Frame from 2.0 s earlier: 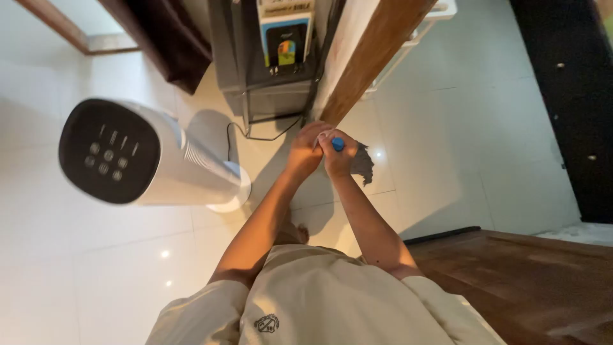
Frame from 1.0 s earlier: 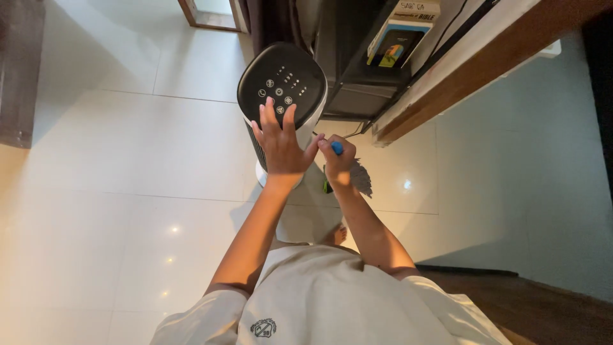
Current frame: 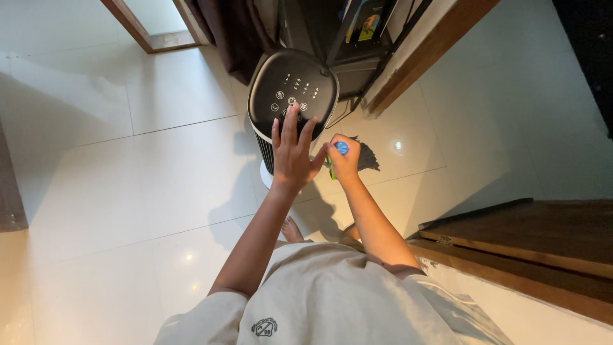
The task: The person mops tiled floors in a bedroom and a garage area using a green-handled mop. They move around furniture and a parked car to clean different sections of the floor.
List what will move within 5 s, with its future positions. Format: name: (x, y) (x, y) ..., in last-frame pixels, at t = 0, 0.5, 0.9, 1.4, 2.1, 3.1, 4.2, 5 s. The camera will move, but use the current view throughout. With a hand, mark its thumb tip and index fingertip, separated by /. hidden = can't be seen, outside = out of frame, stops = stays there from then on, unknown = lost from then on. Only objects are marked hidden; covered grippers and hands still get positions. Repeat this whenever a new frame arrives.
green-handled mop with dark strings: (344, 155) (343, 156) (343, 157) (344, 159) (341, 158) (358, 154) (383, 147) (480, 146)
left hand: (326, 144)/(315, 119) (323, 147)/(316, 120) (326, 151)/(320, 126) (322, 137)/(309, 104) (325, 139)/(304, 107) (342, 136)/(338, 118) (373, 133)/(369, 112) (440, 157)/(443, 154)
right hand: (324, 144)/(332, 153) (326, 144)/(332, 153) (327, 144)/(331, 153) (329, 146)/(335, 155) (325, 145)/(332, 154) (344, 139)/(348, 148) (372, 131)/(377, 142) (572, 135)/(573, 149)

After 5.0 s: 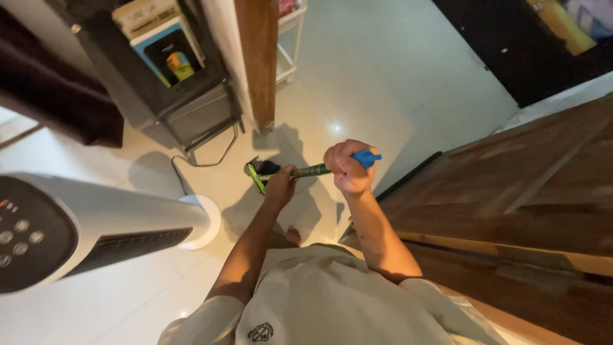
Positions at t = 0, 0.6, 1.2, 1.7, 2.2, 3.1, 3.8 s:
green-handled mop with dark strings: (302, 172) (370, 84) (398, 11) outside outside outside outside
left hand: (296, 180)/(297, 176) (352, 109)/(354, 98) (379, 43)/(382, 37) outside outside outside outside
right hand: (335, 160)/(344, 172) (429, 44)/(433, 65) outside outside outside outside outside

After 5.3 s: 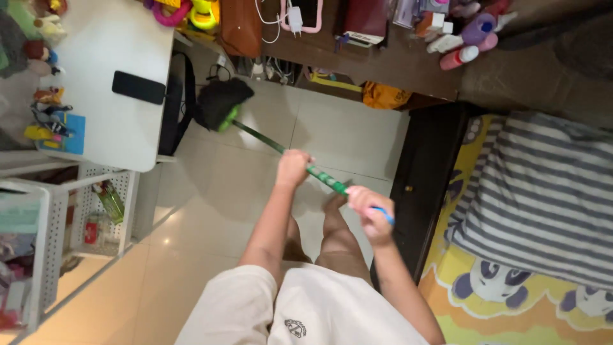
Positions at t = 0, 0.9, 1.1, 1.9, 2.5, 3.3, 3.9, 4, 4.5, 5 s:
green-handled mop with dark strings: (299, 163) (448, 154) (441, 156) (411, 160) (476, 183) (297, 170) (452, 222) (463, 224) (431, 222) (325, 208)
left hand: (306, 165)/(308, 163) (456, 171)/(454, 174) (449, 169)/(450, 168) (416, 164)/(412, 165) (475, 203)/(478, 189) (302, 173)/(294, 172) (452, 224)/(444, 226) (462, 226)/(453, 229) (428, 226)/(431, 221) (315, 202)/(317, 202)
right hand: (366, 215)/(359, 218) (566, 223)/(553, 230) (566, 227)/(555, 231) (523, 217)/(514, 226) (608, 257)/(598, 261) (361, 226)/(356, 230) (538, 302)/(530, 309) (532, 302)/(527, 310) (541, 298)/(544, 298) (394, 253)/(390, 260)

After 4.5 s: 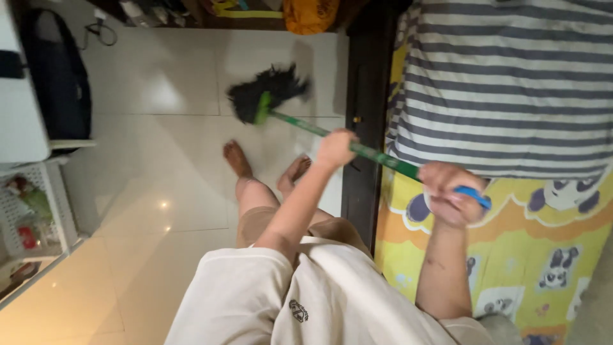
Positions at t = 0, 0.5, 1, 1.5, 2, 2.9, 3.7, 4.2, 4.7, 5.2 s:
green-handled mop with dark strings: (339, 142) (217, 153) (368, 163) (355, 180) (193, 205) (381, 231) (181, 239) (225, 248) (143, 253) (204, 261)
left hand: (354, 150)/(358, 144) (228, 151)/(231, 151) (391, 163)/(384, 167) (378, 177)/(370, 181) (221, 192)/(212, 190) (389, 230)/(394, 227) (213, 232)/(202, 222) (263, 244)/(260, 233) (171, 238)/(171, 234) (242, 253)/(242, 243)
right hand: (440, 198)/(446, 197) (279, 184)/(282, 194) (448, 231)/(455, 241) (454, 257)/(450, 262) (237, 263)/(242, 262) (428, 335)/(435, 332) (222, 282)/(221, 288) (294, 312)/(289, 314) (189, 293)/(194, 287) (270, 317)/(273, 322)

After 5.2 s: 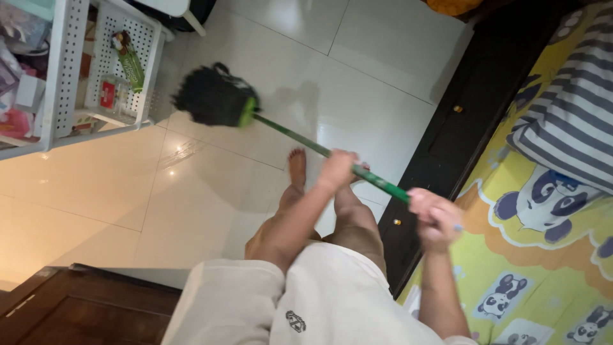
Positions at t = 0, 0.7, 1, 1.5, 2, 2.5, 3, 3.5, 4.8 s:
green-handled mop with dark strings: (335, 158) (264, 146) (375, 184) (364, 188) (374, 207) (473, 275) (370, 249) (304, 228) (320, 266)
left hand: (355, 172)/(357, 163) (274, 155)/(271, 133) (381, 195)/(397, 180) (370, 212)/(365, 202) (370, 208)/(372, 207) (469, 274)/(462, 272) (366, 248)/(366, 243) (296, 220)/(301, 205) (321, 254)/(321, 250)
right hand: (434, 213)/(422, 224) (321, 182)/(314, 185) (472, 267)/(462, 274) (450, 267)/(436, 263) (456, 283)/(454, 288) outside (438, 335)/(426, 326) (354, 288)/(349, 285) (374, 338)/(369, 333)

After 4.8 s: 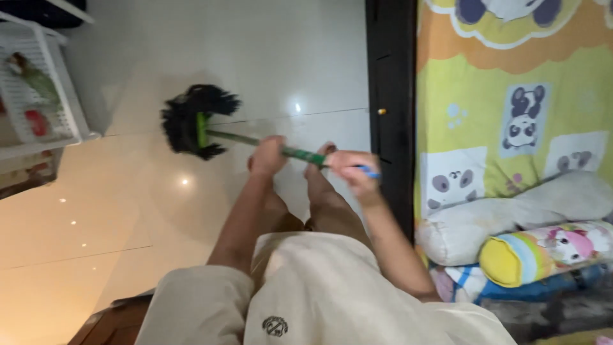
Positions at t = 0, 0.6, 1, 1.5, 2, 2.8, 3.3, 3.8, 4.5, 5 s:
green-handled mop with dark strings: (270, 148) (292, 167) (441, 206) (396, 217) (391, 236) outside (406, 291) (383, 326) outside (345, 243)
left hand: (284, 151)/(284, 149) (302, 170)/(308, 156) (440, 211)/(444, 208) (379, 226)/(377, 224) (367, 231)/(367, 231) outside (385, 287)/(381, 282) (361, 323)/(357, 318) outside (324, 229)/(321, 224)
right hand: (342, 172)/(338, 175) (360, 192)/(356, 197) (510, 286)/(500, 290) (438, 317)/(423, 313) (423, 336)/(407, 333) outside outside outside outside (356, 326)/(345, 323)

